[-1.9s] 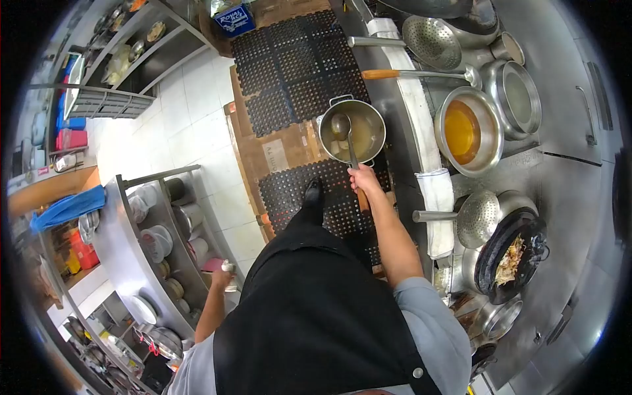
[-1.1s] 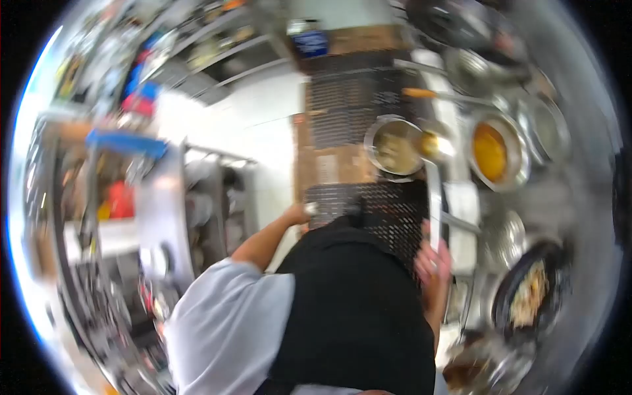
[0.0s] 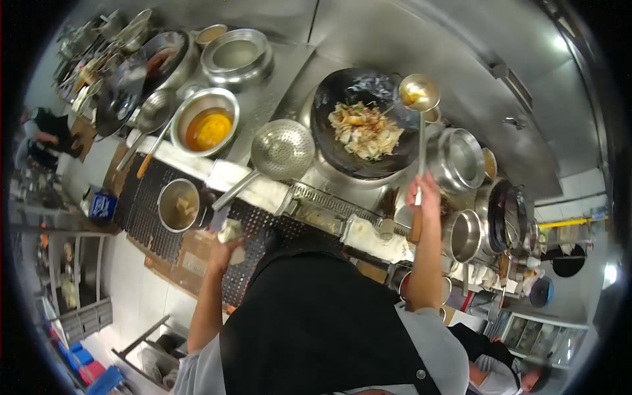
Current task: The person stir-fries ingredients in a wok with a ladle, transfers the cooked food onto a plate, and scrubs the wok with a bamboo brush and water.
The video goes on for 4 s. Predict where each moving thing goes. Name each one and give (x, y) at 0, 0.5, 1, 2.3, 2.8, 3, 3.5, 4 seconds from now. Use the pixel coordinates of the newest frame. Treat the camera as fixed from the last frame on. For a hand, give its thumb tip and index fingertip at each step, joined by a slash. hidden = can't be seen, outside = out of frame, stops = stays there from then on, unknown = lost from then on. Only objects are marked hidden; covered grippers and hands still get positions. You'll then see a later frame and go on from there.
steel ladle with wooden handle: (422, 153) (392, 194) (381, 171) (386, 196) (420, 156) (383, 156) (385, 161) (392, 145)
white cloth: (231, 235) (343, 162) (312, 180) (321, 168) (299, 194) (278, 201) (278, 193) (275, 196)
left hand: (241, 238)/(241, 235) (349, 147)/(351, 156) (321, 180)/(321, 178) (329, 161)/(329, 162) (307, 202)/(305, 192) (287, 207)/(280, 197) (290, 195)/(285, 191) (285, 201)/(277, 192)
right hand: (419, 173)/(417, 171) (380, 230)/(395, 215) (376, 204)/(389, 182) (382, 246)/(397, 223) (408, 177)/(419, 168) (378, 175)/(388, 162) (379, 191)/(392, 173) (385, 166)/(399, 153)

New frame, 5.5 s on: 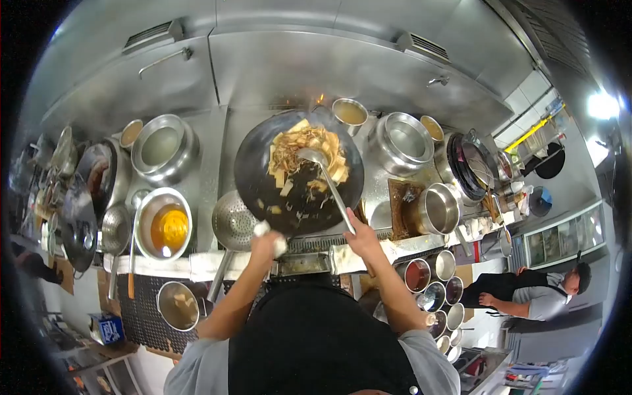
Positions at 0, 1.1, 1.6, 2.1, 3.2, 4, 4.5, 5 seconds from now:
steel ladle with wooden handle: (337, 198) (333, 191) (351, 208) (329, 190) (322, 200) (351, 165) (329, 202) (335, 231)
white cloth: (271, 238) (276, 237) (282, 211) (267, 266) (255, 266) (246, 268) (269, 253) (289, 210)
black wok: (299, 172) (303, 169) (305, 156) stops
left hand: (278, 231)/(277, 233) (283, 230)/(282, 228) (283, 195)/(287, 201) (277, 272)/(267, 262) (266, 267)/(258, 261) (258, 269)/(252, 263) (279, 253)/(277, 249) (292, 200)/(293, 200)
right hand: (347, 233)/(351, 208) (345, 228)/(347, 203) (369, 237)/(367, 213) (336, 217)/(338, 195) (332, 221)/(334, 200) (350, 185)/(356, 170) (352, 229)/(343, 206) (352, 261)/(353, 238)

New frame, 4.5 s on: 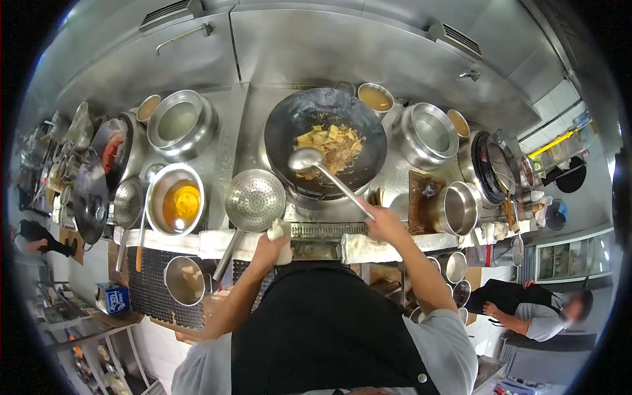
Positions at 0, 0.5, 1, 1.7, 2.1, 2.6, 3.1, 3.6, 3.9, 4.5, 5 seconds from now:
steel ladle with wooden handle: (346, 191) (350, 221) (341, 227) (350, 204) (363, 221) (377, 157) (357, 164) (372, 157) (340, 183) (344, 217) (370, 226)
white cloth: (279, 237) (304, 194) (284, 212) (297, 203) (294, 200) (284, 241) (276, 241) (277, 233) (296, 219) (305, 200) (286, 233)
black wok: (325, 143) (326, 143) (321, 156) (326, 146) (325, 145) (327, 139) (327, 139) (327, 139) (327, 139) (324, 146) (319, 164)
left hand: (290, 238)/(288, 234) (309, 184)/(310, 184) (290, 204)/(294, 204) (302, 195)/(301, 196) (299, 192)/(298, 192) (294, 240)/(294, 239) (283, 240)/(281, 236) (284, 231)/(284, 229) (297, 204)/(299, 202) (308, 193)/(307, 192) (292, 226)/(292, 223)
right hand: (367, 220)/(361, 195) (364, 255)/(367, 230) (360, 273)/(360, 246) (366, 243)/(370, 216) (379, 267)/(383, 240) (372, 186)/(380, 170) (363, 191)/(366, 170) (368, 185)/(377, 167) (354, 218)/(356, 194) (363, 254)/(365, 228) (362, 272)/(374, 252)

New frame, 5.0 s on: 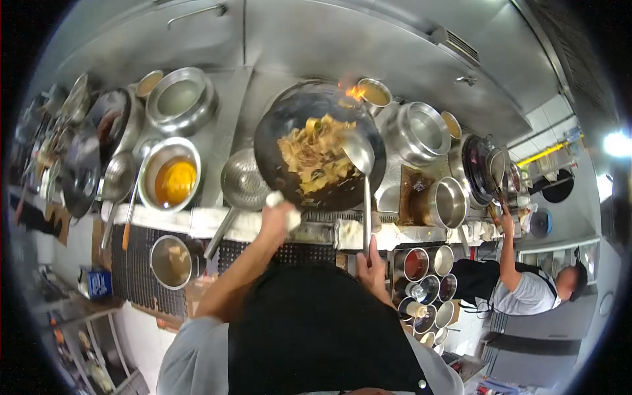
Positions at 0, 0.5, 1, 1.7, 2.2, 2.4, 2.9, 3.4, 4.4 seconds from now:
steel ladle with wooden handle: (367, 207) (370, 238) (296, 256) (179, 278) (173, 299) (201, 305) (366, 255) (329, 238) (358, 183)
white cloth: (284, 210) (298, 278) (244, 314) (216, 394) (200, 365) (194, 338) (279, 303) (292, 232) (288, 215)
black wok: (320, 146) (314, 203) (313, 202) (313, 202) (313, 202) (313, 202) (313, 202) (313, 164) (319, 145)
left hand: (291, 203)/(291, 201) (302, 265)/(301, 265) (249, 319)/(242, 316) (218, 390)/(218, 393) (205, 365)/(203, 364) (200, 337)/(198, 336) (277, 292)/(284, 291) (295, 220)/(296, 219) (295, 208)/(294, 207)
right hand: (358, 253)/(371, 232) (375, 271)/(381, 247) (311, 304)/(311, 274) (185, 289)/(185, 282) (188, 307)/(185, 305) (233, 327)/(222, 316) (365, 286)/(370, 259) (351, 279)/(350, 249) (376, 230)/(377, 201)

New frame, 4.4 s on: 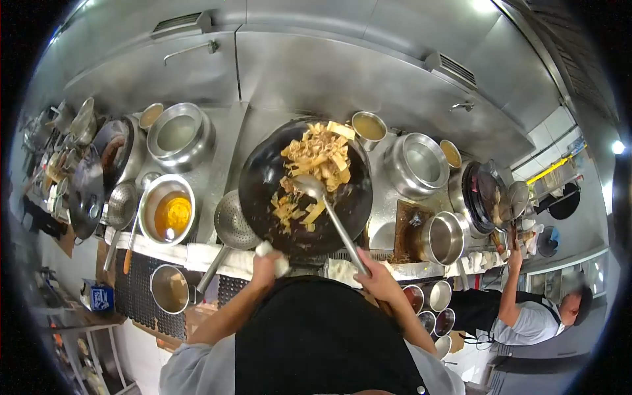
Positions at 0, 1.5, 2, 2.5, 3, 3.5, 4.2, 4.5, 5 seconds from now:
steel ladle with wooden handle: (340, 229) (327, 213) (337, 203) (324, 211) (322, 216) (340, 219) (342, 235) (330, 223) (333, 237)
white cloth: (273, 258) (249, 275) (268, 255) (289, 218) (290, 219) (269, 253) (282, 223) stops
black wok: (305, 188) (314, 169) (314, 169) (315, 170) (315, 169) (307, 187) (317, 171) (315, 169) (320, 173)
left hand: (279, 252)/(279, 250) (256, 283)/(254, 275) (276, 252)/(277, 249) (293, 203)/(294, 210) (296, 207)/(294, 209) (276, 248)/(276, 245) (286, 215)/(287, 215) (290, 212)/(290, 213) (292, 218)/(289, 216)
right hand: (357, 276)/(359, 246) (336, 247)/(338, 224) (338, 225)/(346, 202) (330, 240)/(336, 215) (326, 249)/(334, 224) (341, 253)/(351, 229) (343, 279)/(353, 257) (338, 255)/(342, 228) (349, 277)/(350, 248)

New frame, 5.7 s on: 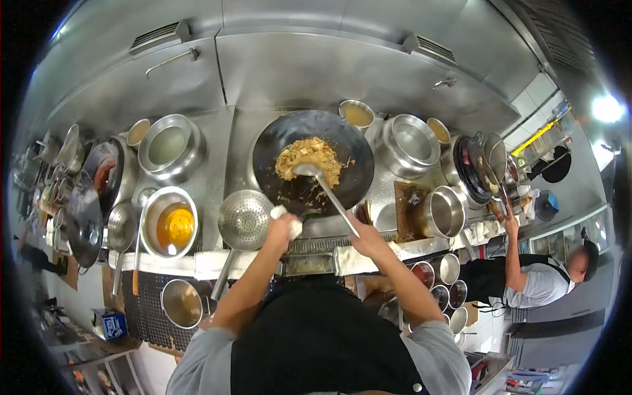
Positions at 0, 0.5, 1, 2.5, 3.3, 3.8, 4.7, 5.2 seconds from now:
steel ladle with wooden handle: (336, 203) (336, 210) (337, 193) hidden (327, 210) (345, 247) (342, 201) (341, 198)
white cloth: (287, 221) (290, 212) (265, 255) (148, 298) (225, 256) (302, 218) (279, 242) (276, 232)
black wok: (313, 164) (313, 159) (307, 149) (307, 149) (307, 149) (311, 166) (308, 172) (311, 154)
left hand: (291, 214)/(292, 213) (290, 196)/(292, 202) (275, 254)/(270, 249) (152, 296)/(150, 296) (227, 246)/(234, 245) (302, 205)/(304, 205) (286, 232)/(286, 230) (274, 220)/(276, 220)
right hand: (349, 240)/(348, 214) (353, 242)/(351, 217) (328, 179)/(321, 168) (176, 144)/(178, 142) (310, 212)/(310, 195) (361, 279)/(363, 251) (355, 244)/(358, 217) (354, 235)/(346, 227)

